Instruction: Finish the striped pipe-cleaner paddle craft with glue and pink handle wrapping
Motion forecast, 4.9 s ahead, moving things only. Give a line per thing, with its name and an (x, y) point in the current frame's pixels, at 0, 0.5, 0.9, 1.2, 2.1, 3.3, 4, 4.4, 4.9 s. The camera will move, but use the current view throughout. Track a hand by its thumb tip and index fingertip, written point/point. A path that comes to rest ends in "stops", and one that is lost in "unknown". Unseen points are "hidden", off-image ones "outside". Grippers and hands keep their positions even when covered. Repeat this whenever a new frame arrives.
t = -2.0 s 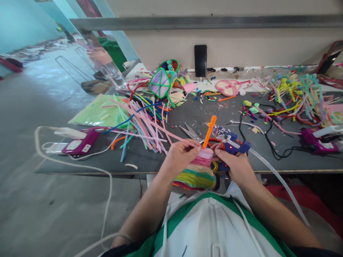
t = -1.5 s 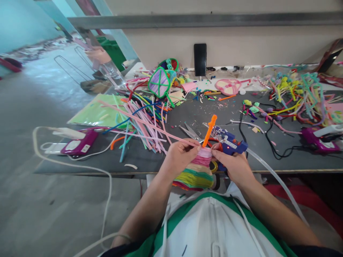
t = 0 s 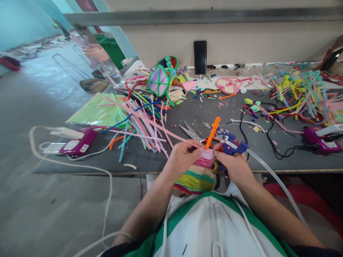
striped pipe-cleaner paddle with orange handle: (199, 171) (200, 171) (195, 169) (196, 173) (197, 144) (196, 152) (191, 147) stops
long pink pipe cleaner: (154, 123) (155, 123) (155, 114) (182, 99) (257, 84) (243, 124) (241, 89) (243, 87) (201, 83)
blue hot glue gun: (232, 146) (232, 146) (247, 135) (238, 133) (264, 129) (265, 146) (241, 146) (234, 143) (234, 144)
left hand: (205, 149)/(204, 148) (205, 149)/(204, 148) (201, 144)/(199, 144) (214, 149)/(214, 149) (222, 142)/(221, 145) (219, 151)/(221, 151) (216, 139)/(216, 139) (218, 141)/(218, 139) (216, 136)/(212, 133)
right hand: (214, 151)/(216, 150) (213, 151)/(215, 151) (228, 142)/(229, 140) (225, 143)/(225, 140) (252, 136)/(247, 136) (249, 155)/(252, 153) (224, 147)/(224, 144) (215, 145)/(221, 137) (215, 146)/(221, 142)

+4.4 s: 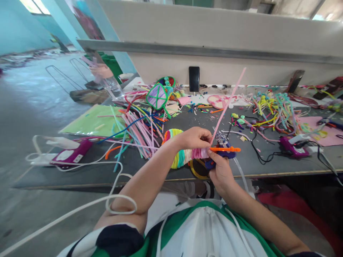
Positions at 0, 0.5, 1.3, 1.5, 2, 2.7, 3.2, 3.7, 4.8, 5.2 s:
striped pipe-cleaner paddle with orange handle: (188, 155) (188, 155) (185, 156) (185, 156) (184, 146) (186, 139) (189, 139) stops
long pink pipe cleaner: (228, 105) (197, 101) (198, 103) (199, 106) (193, 98) (127, 94) (122, 95) (126, 95) (117, 104) (108, 125)
blue hot glue gun: (224, 148) (224, 149) (220, 148) (220, 148) (249, 149) (213, 148) (210, 148) (209, 149) hidden (220, 144)
left hand: (211, 147)/(211, 146) (209, 143)/(206, 140) (206, 147)/(205, 142) (207, 148)/(206, 141) (204, 135)/(202, 129) (193, 116)/(185, 114) (194, 118)/(188, 116) (195, 118)/(188, 117) (194, 123)/(190, 124) (194, 125)/(190, 126)
right hand: (209, 151)/(213, 144) (208, 152)/(213, 149) (205, 154)/(210, 151) (204, 154)/(210, 150) (231, 149)/(234, 148) (204, 151)/(207, 151) (207, 154)/(206, 151) (210, 156)/(207, 152) unknown

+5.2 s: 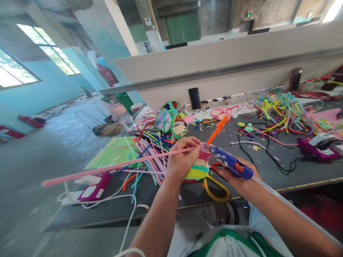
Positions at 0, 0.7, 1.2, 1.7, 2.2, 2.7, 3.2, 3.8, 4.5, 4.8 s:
long pink pipe cleaner: (126, 163) (127, 175) (128, 171) (132, 196) (134, 196) (132, 196) (132, 195) (131, 195) (128, 196) (129, 197)
blue hot glue gun: (232, 161) (237, 162) (238, 162) (250, 136) (237, 133) (234, 134) (236, 136) (237, 138) (238, 139) (234, 139)
right hand: (219, 169)/(223, 169) (220, 168)/(226, 173) (221, 169)/(227, 172) (236, 149)/(251, 160) (226, 148)/(250, 155) (224, 147)/(243, 151) unknown

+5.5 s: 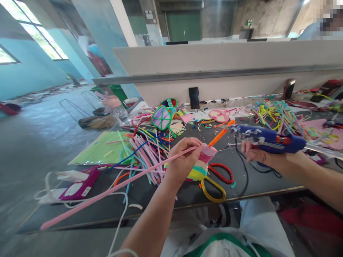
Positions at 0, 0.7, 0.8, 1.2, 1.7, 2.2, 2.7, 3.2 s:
striped pipe-cleaner paddle with orange handle: (200, 164) (201, 166) (201, 166) (201, 167) (202, 167) (190, 156) (184, 160) (186, 160)
long pink pipe cleaner: (124, 183) (132, 149) (136, 145) (140, 141) (148, 134) (156, 121) (152, 130) (156, 131)
blue hot glue gun: (271, 140) (251, 149) (249, 150) (239, 154) (241, 154) (232, 136) (211, 134) (212, 133)
left hand: (202, 148)/(200, 148) (204, 148)/(199, 147) (204, 148)/(200, 147) (205, 148)/(200, 147) (207, 147)/(203, 145) (196, 131)/(191, 130) (184, 135)/(182, 135) (186, 136)/(183, 136)
right hand: (245, 151)/(251, 150) (230, 151)/(232, 152) (227, 152)/(229, 151) (220, 157)/(224, 158) (220, 158)/(224, 159) (218, 138)/(221, 137) (201, 138)/(204, 137) (201, 138)/(204, 136)

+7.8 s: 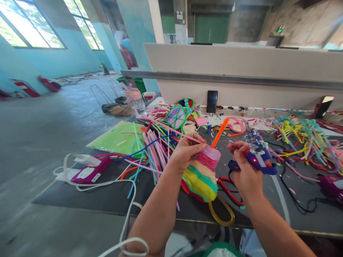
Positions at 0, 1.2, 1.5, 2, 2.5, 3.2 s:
striped pipe-cleaner paddle with orange handle: (203, 171) (208, 174) (215, 177) (235, 192) (240, 195) (240, 195)
long pink pipe cleaner: (171, 129) (170, 133) (180, 130) (204, 129) (194, 135) (187, 142)
blue hot glue gun: hidden (253, 160) (267, 152) (273, 154) (278, 159) (274, 157)
left hand: (207, 146)/(202, 143) (214, 153)/(208, 149) (224, 158)/(219, 153) (253, 176)/(247, 166) (252, 174)/(251, 171) (252, 179)/(247, 175)

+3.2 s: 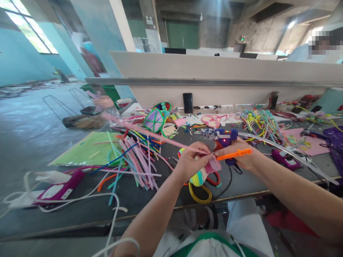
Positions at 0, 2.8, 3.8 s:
striped pipe-cleaner paddle with orange handle: (204, 170) (200, 163) (197, 163)
long pink pipe cleaner: (158, 136) (148, 191) (147, 191)
blue hot glue gun: (223, 137) (245, 131) (234, 118)
right hand: (216, 154)/(216, 151) (243, 147)/(242, 139) (228, 134)/(248, 131)

